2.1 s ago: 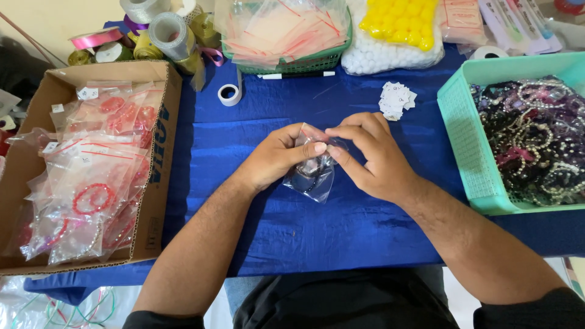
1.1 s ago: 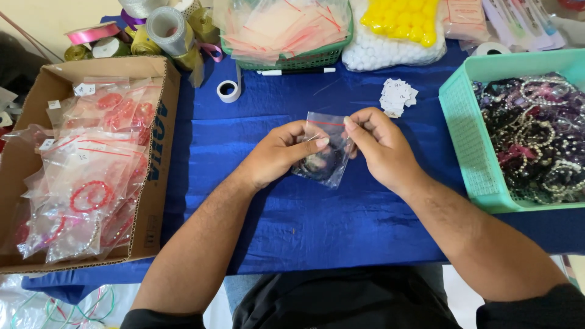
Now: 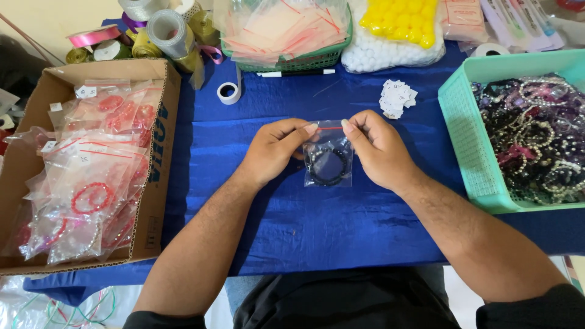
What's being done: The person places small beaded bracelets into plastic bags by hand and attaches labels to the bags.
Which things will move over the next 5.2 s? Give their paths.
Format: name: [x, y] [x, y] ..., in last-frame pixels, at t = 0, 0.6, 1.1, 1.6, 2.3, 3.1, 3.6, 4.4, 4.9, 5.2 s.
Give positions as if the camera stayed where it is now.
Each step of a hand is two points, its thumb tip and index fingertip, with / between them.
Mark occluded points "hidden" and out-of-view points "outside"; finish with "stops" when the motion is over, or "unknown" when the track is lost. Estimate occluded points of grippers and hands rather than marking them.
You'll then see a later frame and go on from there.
clear zip bag with dark beaded bracelet: [328, 156] [329, 166] [330, 169] [331, 168] [322, 162] [317, 165] [316, 164] [304, 149] [275, 105] [275, 104]
left hand: [309, 128]/[318, 130] [316, 138]/[320, 143] [321, 142]/[324, 144] [317, 139]/[321, 143] [308, 133]/[309, 140] [314, 139]/[315, 141] [299, 136]/[302, 138] [315, 167]/[308, 147] [281, 125]/[277, 106] [284, 122]/[279, 104]
right hand: [345, 128]/[347, 134] [338, 141]/[338, 143] [331, 143]/[329, 145] [331, 140]/[329, 143] [335, 133]/[331, 137] [337, 133]/[326, 141] [334, 133]/[330, 140] [325, 156]/[319, 141] stops

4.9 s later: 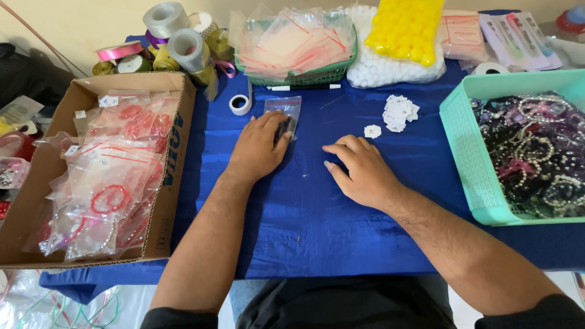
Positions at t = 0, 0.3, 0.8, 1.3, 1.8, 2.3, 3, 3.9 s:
black beaded bracelet with yellow flower: hidden hidden hidden hidden hidden hidden [574, 138] [517, 67]
left hand: [288, 135]/[284, 118] [290, 133]/[286, 115] [318, 150]/[312, 122] [326, 172]/[324, 140] [321, 171]/[320, 138] [322, 171]/[321, 138] [324, 170]/[322, 138] [327, 160]/[323, 132]
right hand: [329, 167]/[326, 151] [328, 170]/[326, 152] [329, 169]/[328, 151] [511, 95]/[516, 80] [558, 166]/[560, 150] [553, 168]/[553, 164] outside [488, 124]/[530, 55]

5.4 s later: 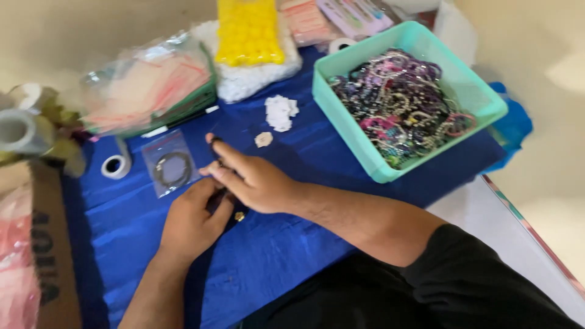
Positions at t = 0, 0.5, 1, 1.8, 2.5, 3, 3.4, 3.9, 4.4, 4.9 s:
black beaded bracelet with yellow flower: [229, 186] [217, 201] [199, 201] [211, 170] [207, 190] [206, 191] [206, 184] [215, 192] stops
left hand: [227, 198]/[222, 187] [211, 186]/[210, 180] [189, 173]/[191, 166] [223, 194]/[218, 186] [208, 184]/[219, 172] [219, 192]/[221, 184] [202, 180]/[202, 175] [205, 191]/[200, 186] [213, 198]/[204, 189] [203, 174]/[196, 172]
right hand: [214, 175]/[206, 137] [216, 171]/[222, 186] [219, 182]/[222, 194] [227, 150]/[208, 134] [217, 202]/[215, 205] [221, 172]/[218, 181] [223, 174]/[227, 179] [234, 177]/[241, 181] [237, 185]/[236, 169] [233, 180]/[231, 164]

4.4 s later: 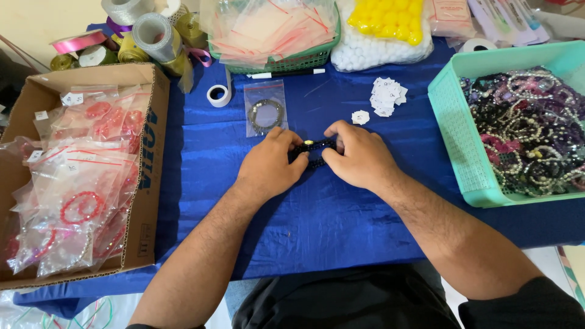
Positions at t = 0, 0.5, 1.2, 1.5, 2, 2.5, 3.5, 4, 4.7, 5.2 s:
black beaded bracelet with yellow flower: [314, 154] [315, 152] [315, 152] [315, 152] [315, 152] [315, 152] hidden hidden [312, 149] [322, 133]
small clear zip bag: hidden hidden hidden hidden [328, 101] [300, 127] [292, 166] [296, 164] [280, 154] [280, 154]
left hand: [304, 156]/[297, 145] [308, 130]/[300, 126] [278, 60]/[261, 58] [269, 47]/[269, 48] [304, 97]/[306, 85] [304, 129]/[296, 100] [304, 130]/[306, 140] [315, 159]/[308, 138] [298, 139]/[289, 131] [300, 140]/[287, 132]
right hand: [329, 152]/[330, 137] [327, 146]/[330, 131] [322, 149]/[321, 135] [320, 150]/[320, 137] [307, 157]/[324, 118] [324, 137]/[320, 132] [322, 157]/[315, 149] [326, 146]/[313, 135] [315, 162]/[321, 147] [325, 136]/[331, 130]

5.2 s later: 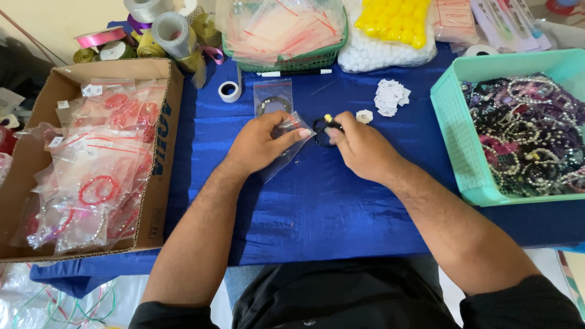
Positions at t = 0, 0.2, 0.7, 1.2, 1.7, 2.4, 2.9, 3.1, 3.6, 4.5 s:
black beaded bracelet with yellow flower: [327, 131] [333, 123] [326, 132] [326, 132] [330, 126] [337, 128] [336, 125] [334, 128] [339, 137] [342, 145]
small clear zip bag: [285, 150] [288, 153] [287, 158] [290, 160] [295, 160] [293, 162] [299, 162] [303, 160] [306, 167] [305, 174]
left hand: [305, 136]/[293, 130] [306, 140]/[299, 130] [309, 149]/[313, 140] [310, 149]/[313, 136] [312, 153]/[312, 136] [307, 138]/[306, 137] [311, 142]/[312, 138] [311, 139]/[312, 132] [316, 144]/[323, 136] [316, 146]/[331, 143]
right hand: [330, 134]/[336, 129] [338, 123]/[338, 124] [331, 133]/[327, 138] [325, 143]/[328, 135] [328, 133]/[331, 123] [334, 129]/[337, 120] [335, 126]/[337, 117] [332, 132]/[329, 122] [342, 135]/[331, 131] [353, 137]/[339, 137]

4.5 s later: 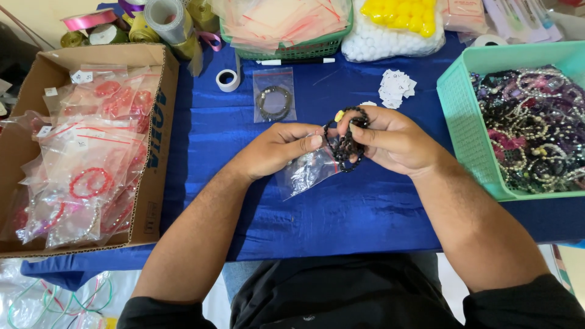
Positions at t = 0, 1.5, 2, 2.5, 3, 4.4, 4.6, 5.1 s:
black beaded bracelet with yellow flower: [346, 139] [339, 131] [338, 132] [337, 127] [330, 127] [324, 136] stops
left hand: [318, 139]/[333, 136] [311, 126]/[327, 134] [311, 122]/[327, 141] [320, 144]/[327, 133] [320, 141]/[328, 128] [318, 141]/[328, 130] [318, 140]/[328, 129] [316, 139]/[326, 124]
right hand: [357, 130]/[342, 130] [332, 138]/[327, 128] [330, 145]/[325, 131] [334, 140]/[329, 127] [336, 136]/[331, 123] [339, 138]/[328, 129] [341, 132]/[335, 125] [341, 131]/[339, 111]

